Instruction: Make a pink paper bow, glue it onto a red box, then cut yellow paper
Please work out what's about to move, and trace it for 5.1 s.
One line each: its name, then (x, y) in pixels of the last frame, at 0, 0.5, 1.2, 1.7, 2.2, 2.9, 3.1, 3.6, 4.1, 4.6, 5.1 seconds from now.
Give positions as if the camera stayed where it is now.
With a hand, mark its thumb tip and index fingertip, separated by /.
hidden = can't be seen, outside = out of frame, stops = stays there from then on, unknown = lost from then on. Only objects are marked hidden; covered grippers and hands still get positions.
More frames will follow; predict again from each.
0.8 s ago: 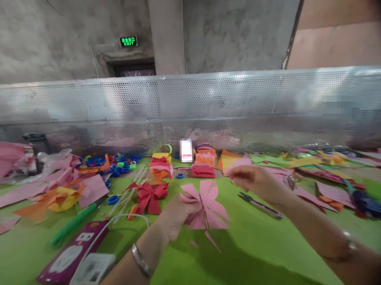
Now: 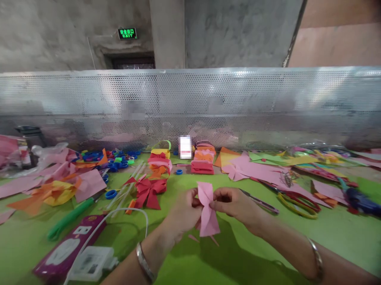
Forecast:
pink paper bow: (207, 208) (209, 201) (209, 204) (210, 213) (209, 205) (201, 199) (201, 199) (204, 201) stops
pink thread snips: (260, 202) (260, 202) (260, 202) (260, 202) (260, 202) (244, 191) (242, 188) (220, 190) (219, 194) stops
left hand: (209, 210)/(214, 201) (211, 204)/(212, 203) (205, 199)/(214, 196) (204, 200)/(210, 201) (214, 202)/(213, 198) (204, 195)/(205, 193) (204, 194)/(205, 193) (209, 195)/(208, 194) stops
right hand: (208, 206)/(211, 204) (212, 196)/(219, 203) (213, 201)/(218, 205) (212, 200)/(212, 205) (214, 197)/(217, 205) (253, 195)/(246, 195) (249, 186)/(242, 187) (215, 194)/(205, 186) (212, 198)/(202, 190) (211, 198)/(202, 194) (209, 200)/(203, 199)

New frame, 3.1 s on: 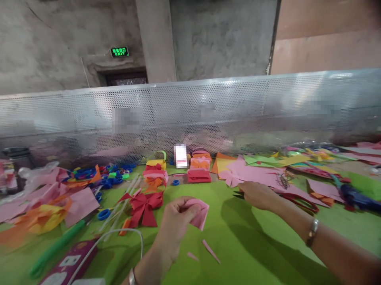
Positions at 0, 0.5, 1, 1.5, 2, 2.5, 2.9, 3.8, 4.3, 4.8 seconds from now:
pink paper bow: (199, 212) (202, 213) (202, 215) (201, 214) (201, 216) (202, 216) (201, 216) (202, 216) (207, 238) (209, 200)
pink thread snips: (242, 195) (218, 200) (216, 206) (215, 206) (216, 207) (216, 208) (216, 208) (226, 189) (252, 201) (252, 201)
left hand: (201, 206)/(203, 204) (206, 207)/(206, 205) (208, 207)/(205, 203) (207, 206)/(205, 204) (207, 207)/(205, 205) (208, 209)/(206, 206) (208, 208)/(206, 206) (208, 210)/(207, 208) (217, 234)/(212, 226) (197, 212)/(198, 204)
right hand: (248, 193)/(241, 194) (213, 205)/(202, 197) (209, 210)/(200, 202) (208, 209)/(200, 206) (207, 213)/(201, 211) (207, 212)/(204, 216) (208, 212)/(203, 216) (223, 191)/(220, 192) (214, 229)/(219, 235) (213, 202)/(221, 208)

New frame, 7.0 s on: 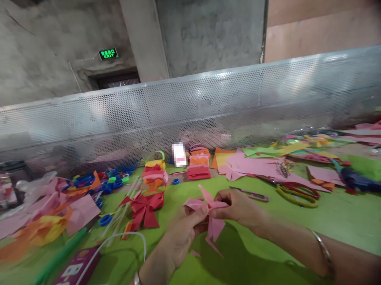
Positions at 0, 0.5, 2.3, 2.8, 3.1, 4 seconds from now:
pink paper bow: (210, 211) (208, 212) (206, 227) hidden hidden (220, 237)
blue hot glue gun: (358, 180) (358, 180) (358, 180) (358, 180) outside (306, 207)
right hand: (210, 215)/(217, 212) (211, 208)/(221, 212) (255, 177)/(247, 176) (371, 175)/(372, 169) outside (232, 204)/(226, 201)

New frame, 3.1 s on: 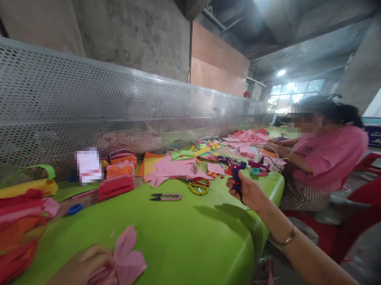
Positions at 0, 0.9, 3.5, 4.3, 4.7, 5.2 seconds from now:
blue hot glue gun: (237, 173) (198, 207) (161, 240) (157, 247) (160, 245) (140, 218)
right hand: (237, 170)/(231, 180) (147, 226)/(143, 224) (152, 260)/(166, 249) (150, 270)/(162, 256) (155, 263)/(164, 246) (132, 245)/(130, 241)

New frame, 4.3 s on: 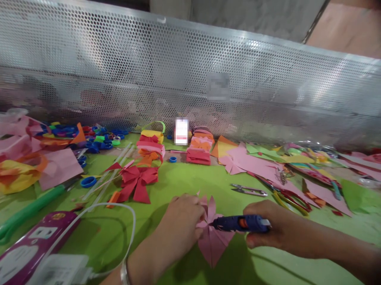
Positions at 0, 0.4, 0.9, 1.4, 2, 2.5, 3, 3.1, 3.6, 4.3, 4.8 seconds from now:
blue hot glue gun: (244, 224) (246, 224) (229, 189) (231, 196) (230, 198) (227, 197) (223, 191) (222, 192) (221, 203) stops
left hand: (203, 225)/(205, 225) (201, 227)/(208, 213) (200, 229)/(200, 220) (203, 233)/(206, 213) (203, 232)/(207, 218) (203, 233)/(209, 221) (201, 229)/(204, 217) (201, 229)/(203, 216) (201, 227)/(209, 218) (201, 226)/(206, 223) (200, 226)/(208, 215)
right hand: (242, 241)/(250, 237) (247, 239)/(251, 228) (221, 206)/(216, 201) (223, 208)/(219, 207) (223, 210)/(221, 208) (222, 209)/(219, 206) (220, 204)/(220, 200) (220, 204)/(219, 200) (218, 211)/(215, 208) stops

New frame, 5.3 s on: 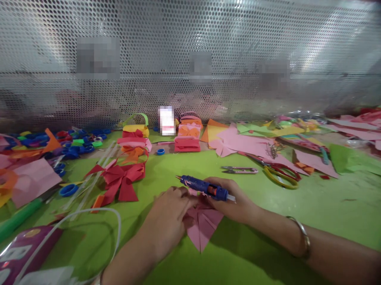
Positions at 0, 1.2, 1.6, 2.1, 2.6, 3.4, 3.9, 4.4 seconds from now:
pink paper bow: (201, 219) (204, 220) (194, 215) (192, 214) (193, 214) (194, 214) (190, 220) (192, 218)
blue hot glue gun: (207, 188) (242, 149) (251, 144) (250, 146) (247, 149) (225, 170) (222, 175) (225, 201)
left hand: (191, 218)/(201, 206) (183, 208)/(203, 197) (170, 205)/(178, 207) (180, 210)/(190, 212) unknown
right hand: (207, 197)/(201, 195) (224, 164)/(225, 160) (233, 158)/(234, 156) (233, 160)/(234, 158) (232, 162)/(233, 159) (215, 189)/(216, 187) (217, 194)/(216, 190) (225, 215)/(234, 215)

